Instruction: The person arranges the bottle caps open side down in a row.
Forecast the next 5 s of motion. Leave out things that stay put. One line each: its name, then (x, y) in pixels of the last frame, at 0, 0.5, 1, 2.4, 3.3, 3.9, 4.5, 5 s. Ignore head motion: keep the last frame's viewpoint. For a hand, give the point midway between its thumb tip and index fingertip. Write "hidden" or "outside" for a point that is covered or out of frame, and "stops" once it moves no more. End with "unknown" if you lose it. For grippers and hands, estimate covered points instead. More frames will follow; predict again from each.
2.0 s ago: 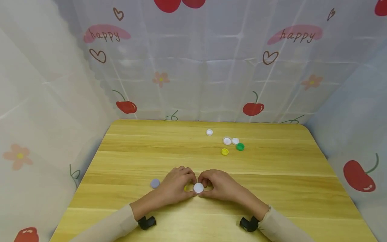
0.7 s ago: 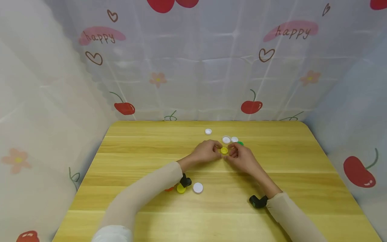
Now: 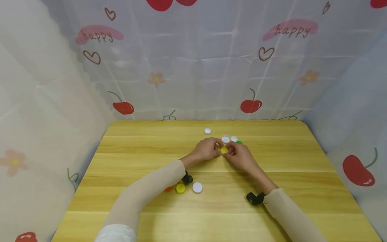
yellow bottle cap with print: (224, 150) (216, 157) (212, 166) (208, 168) (212, 172) (212, 182) (211, 186) (211, 187)
left hand: (224, 151) (216, 158) (211, 167) (204, 171) (211, 174) (211, 183) (211, 187) (209, 172)
right hand: (226, 152) (220, 159) (216, 168) (213, 171) (216, 174) (214, 184) (213, 188) (216, 164)

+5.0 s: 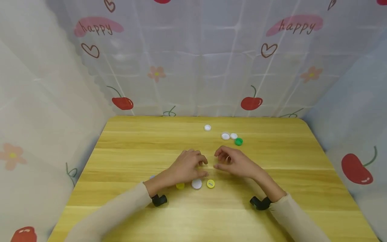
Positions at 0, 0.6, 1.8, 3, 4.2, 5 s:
white bottle cap with red print: (207, 127) (207, 127) (209, 133) (212, 159) (209, 167) (212, 164)
orange bottle cap: (166, 182) (166, 182) (166, 182) (163, 192) stops
left hand: (209, 169) (206, 129) (210, 135) (210, 160) (207, 168) (211, 167)
right hand: (217, 162) (214, 131) (212, 135) (215, 162) (212, 168) (215, 167)

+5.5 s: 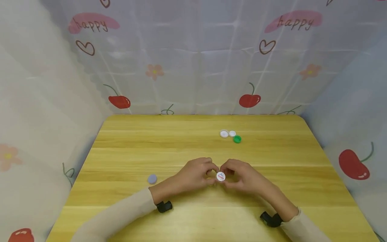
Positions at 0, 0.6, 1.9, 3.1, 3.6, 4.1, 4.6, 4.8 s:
white bottle cap with translucent rim: (224, 134) (224, 134) (224, 133) (217, 154) (216, 160) (211, 166) (206, 160) (207, 163)
left hand: (221, 178) (222, 183) (224, 133) (217, 155) (212, 160) (206, 166) (202, 162) (203, 164)
right hand: (223, 179) (224, 184) (227, 135) (221, 155) (219, 162) (215, 167) (213, 162) (211, 164)

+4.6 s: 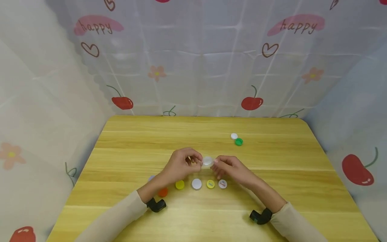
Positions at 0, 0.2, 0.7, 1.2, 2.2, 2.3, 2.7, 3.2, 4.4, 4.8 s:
white bottle cap with translucent rim: (207, 162) (208, 165) (210, 165) (213, 166) (238, 181) stops
green bottle cap: (239, 142) (239, 142) (239, 142) (239, 142) (239, 142) (239, 142) (239, 142) (239, 142) (234, 149) (226, 159)
left hand: (203, 164) (204, 165) (208, 167) (211, 169) (236, 183) (235, 183) (235, 182) (235, 151) (233, 149) (225, 160)
right hand: (215, 164) (213, 166) (214, 167) (217, 170) (239, 185) (238, 185) (237, 182) (246, 148) (236, 150) (229, 161)

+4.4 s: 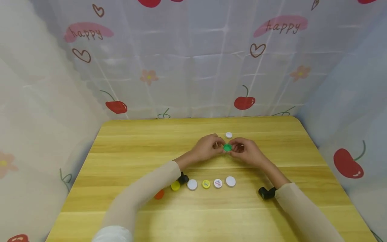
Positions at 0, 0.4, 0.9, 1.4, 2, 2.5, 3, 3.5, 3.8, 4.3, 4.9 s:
green bottle cap: (227, 148) (220, 158) (217, 163) (216, 164) (216, 168) (218, 165) (218, 165) (235, 175) (243, 178) stops
left hand: (227, 148) (219, 159) (215, 164) (213, 166) (214, 168) (213, 166) (218, 168) (234, 177) (241, 179) (242, 180) (224, 141)
right hand: (230, 150) (223, 160) (220, 166) (219, 167) (220, 168) (221, 166) (222, 167) (238, 177) (245, 180) (246, 180) (240, 152)

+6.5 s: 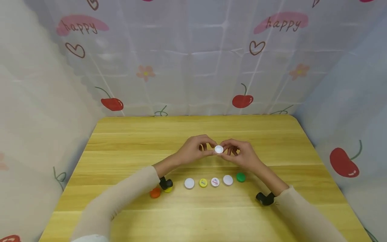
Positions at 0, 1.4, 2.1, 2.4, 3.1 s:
white bottle cap with green print: (219, 149) (207, 165) (209, 165) (209, 166) (248, 176)
left hand: (219, 151) (204, 167) (208, 168) (209, 169) (248, 177)
right hand: (222, 153) (212, 163) (213, 167) (213, 169) (250, 178)

